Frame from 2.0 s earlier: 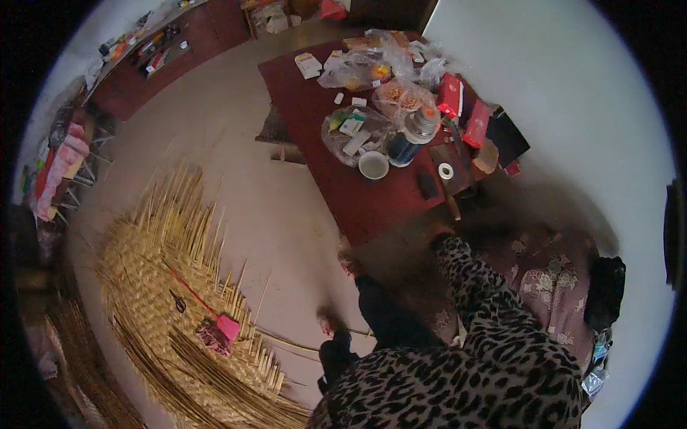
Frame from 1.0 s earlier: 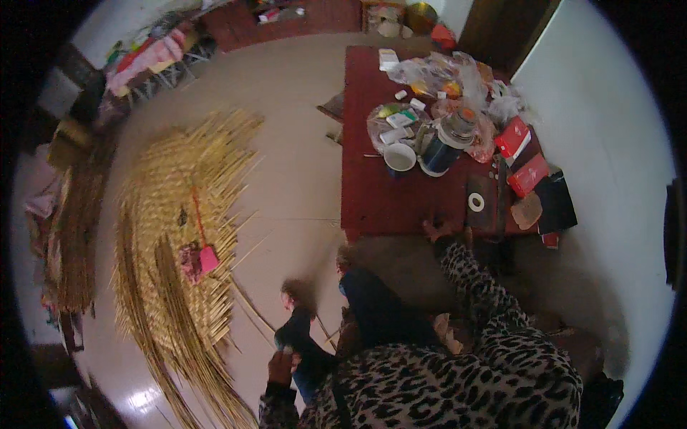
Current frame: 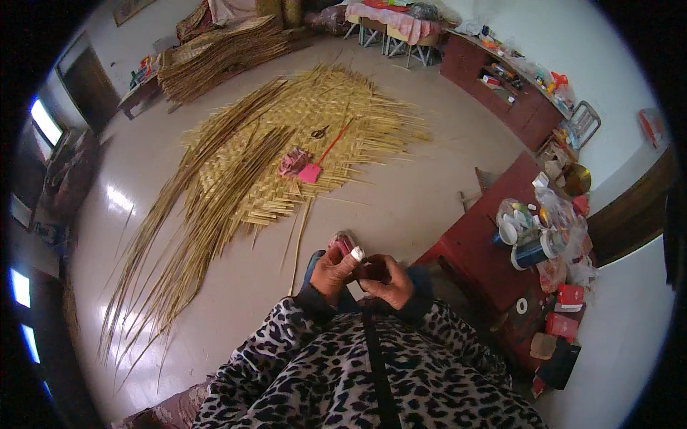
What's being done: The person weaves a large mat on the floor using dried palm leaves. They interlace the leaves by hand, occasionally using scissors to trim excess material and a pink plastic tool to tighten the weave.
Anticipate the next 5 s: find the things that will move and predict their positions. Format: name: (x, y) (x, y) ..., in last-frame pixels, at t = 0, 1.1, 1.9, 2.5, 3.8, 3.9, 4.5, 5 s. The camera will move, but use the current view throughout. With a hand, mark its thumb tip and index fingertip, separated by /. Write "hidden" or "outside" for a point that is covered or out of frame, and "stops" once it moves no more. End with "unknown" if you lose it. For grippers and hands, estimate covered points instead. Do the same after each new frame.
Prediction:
dark red flip phone: (348, 251) (374, 257) (397, 256) (396, 257) (381, 242) stops
left hand: (356, 253)/(359, 246) (378, 259)/(381, 250) (362, 247)/(403, 273) (358, 250)/(401, 274) (343, 249)/(392, 261) (343, 247)/(391, 262) (343, 243)/(394, 261) (346, 242)/(393, 260)
right hand: (365, 284)/(366, 261) (412, 251)/(417, 239) (438, 209)/(432, 200) (443, 213)/(436, 204) (473, 289)/(416, 247) (488, 240)/(441, 217) (457, 240)/(449, 207) (461, 239)/(463, 248)

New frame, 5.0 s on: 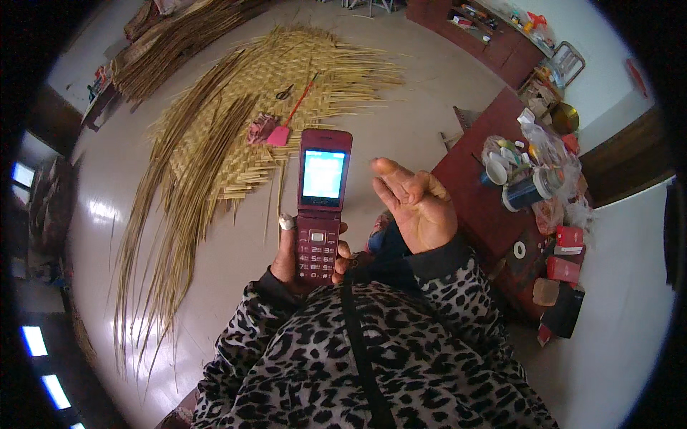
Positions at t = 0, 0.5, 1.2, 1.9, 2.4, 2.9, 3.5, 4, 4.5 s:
dark red flip phone: (320, 210) (321, 211) (323, 212) (318, 211) (318, 211) (324, 211) (328, 214) (317, 247) (296, 192)
left hand: (279, 213)/(342, 224) (279, 217)/(343, 228) (281, 216)/(344, 228) (278, 217)/(341, 226) (278, 216)/(340, 227) (283, 215)/(344, 228) (285, 217)/(347, 231) (276, 214)/(328, 219) (256, 183)/(297, 170)
right hand: (416, 191)/(420, 202) (413, 190)/(423, 197) (417, 189)/(425, 192) (427, 187)/(432, 189) (430, 185)/(436, 186) (429, 184)/(434, 186) (427, 172)/(420, 163) (328, 219)/(319, 198) (309, 243)/(314, 213)

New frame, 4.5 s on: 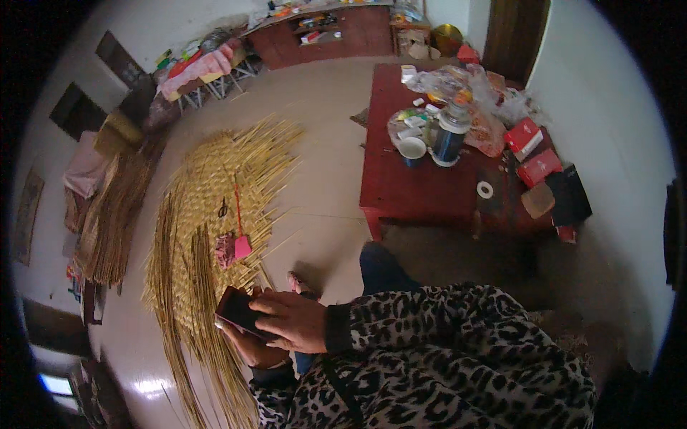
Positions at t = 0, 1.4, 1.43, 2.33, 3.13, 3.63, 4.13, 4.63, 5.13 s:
left hand: (217, 322)/(237, 293) (319, 326)/(309, 329) (319, 325)/(309, 329) (260, 323)/(264, 324) (190, 238)/(194, 242) (165, 218)/(168, 221) (153, 189)/(155, 191) (166, 162)/(169, 163) (150, 165)/(151, 167)
right hand: (273, 342)/(258, 322) (445, 213)/(451, 206) (441, 218)/(447, 211) (328, 202)/(333, 201) (260, 148)/(263, 151) (232, 154)/(240, 154) (217, 168)/(221, 171) (187, 157)/(197, 162) (158, 171)/(160, 179)

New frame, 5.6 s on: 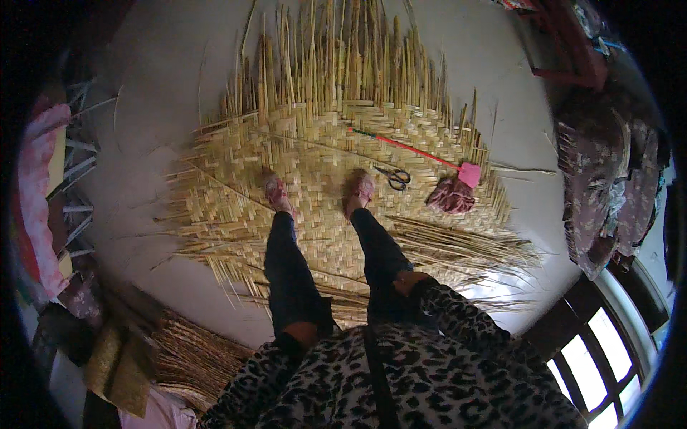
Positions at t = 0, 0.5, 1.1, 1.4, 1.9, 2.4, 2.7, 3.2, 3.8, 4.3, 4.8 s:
long thin dried leaf strip: hidden hidden hidden hidden (242, 112) (205, 128) (200, 129) (228, 110) hidden hidden hidden
left hand: (319, 339)/(311, 340) (338, 233)/(332, 236) (334, 169)/(327, 164) (318, 145)/(314, 139) (234, 112)/(228, 111) (238, 118)/(232, 116) (236, 118)/(233, 116) (229, 109)/(229, 108) (250, 99)/(241, 96) (252, 105)/(242, 102) (245, 108)/(244, 106)
right hand: (392, 284)/(399, 283) (337, 233)/(340, 230) (317, 156)/(315, 146) (302, 127)/(299, 115) (311, 130)/(303, 120) (268, 117)/(263, 110) (256, 113)/(253, 108) (252, 113)/(252, 108) (253, 111)/(256, 105) stops

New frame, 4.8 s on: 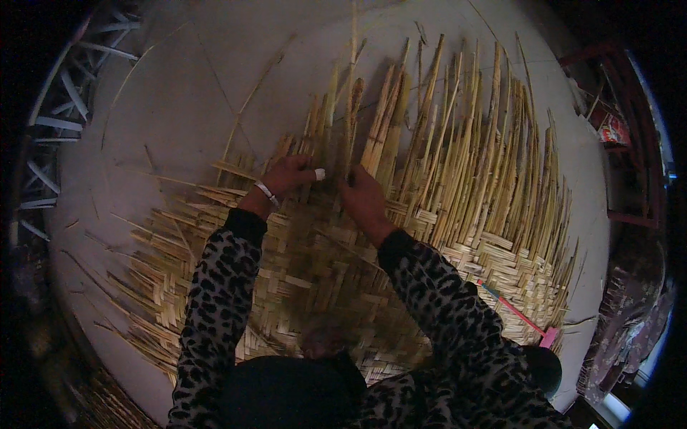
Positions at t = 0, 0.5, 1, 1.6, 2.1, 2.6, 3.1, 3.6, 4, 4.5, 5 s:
long thin dried leaf strip: hidden (274, 134) (246, 135) (243, 174) (218, 162) (235, 147) (228, 170) (244, 169) (237, 169) (246, 173) (246, 173)
left hand: (323, 174)/(317, 171) (308, 159)/(309, 149) (305, 157)/(303, 151) (296, 177)/(297, 166) (290, 177)/(290, 168) (278, 165)/(281, 155) (274, 180)/(275, 170) (312, 208)/(305, 178) (297, 208)/(283, 182) (290, 214)/(283, 187) (305, 212)/(301, 181)
right hand: (339, 182)/(345, 173) (332, 187)/(333, 175) (335, 188)/(335, 173) (340, 206)/(333, 187) (331, 172)/(327, 164) (327, 182)/(328, 176) (331, 185)/(330, 173) (328, 223)/(328, 197) (325, 217)/(326, 195) (326, 220)/(325, 197) (332, 228)/(334, 198)

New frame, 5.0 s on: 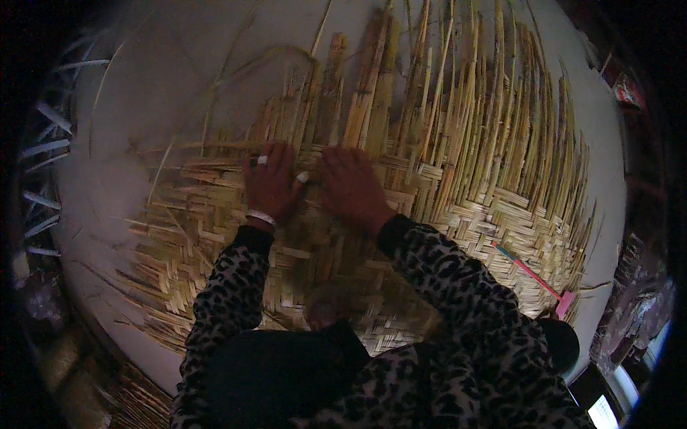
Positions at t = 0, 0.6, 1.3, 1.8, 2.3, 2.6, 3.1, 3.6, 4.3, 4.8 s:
wide dried leaf strip: hidden hidden hidden hidden (505, 365) (505, 364) (520, 352) stops
thin dried leaf strip: hidden hidden hidden hidden hidden hidden (501, 364) (516, 360) (544, 348) (532, 350)
left hand: (297, 177)/(288, 145) (313, 176)/(304, 144) (320, 188)/(313, 161) (310, 161)/(309, 127) (418, 286)/(429, 249) (446, 294)/(438, 256) (435, 261)/(437, 234) (421, 251)/(425, 226) (446, 264)/(445, 238) (466, 283)/(455, 250)
right hand: (327, 191)/(325, 159) (354, 247)/(346, 221) (528, 291)/(530, 277) (501, 329)/(507, 324) (498, 359)/(495, 365) (493, 359)/(490, 361) (499, 357)/(495, 356) (513, 351)/(508, 358) (524, 322)/(523, 318) (546, 348)/(548, 346)

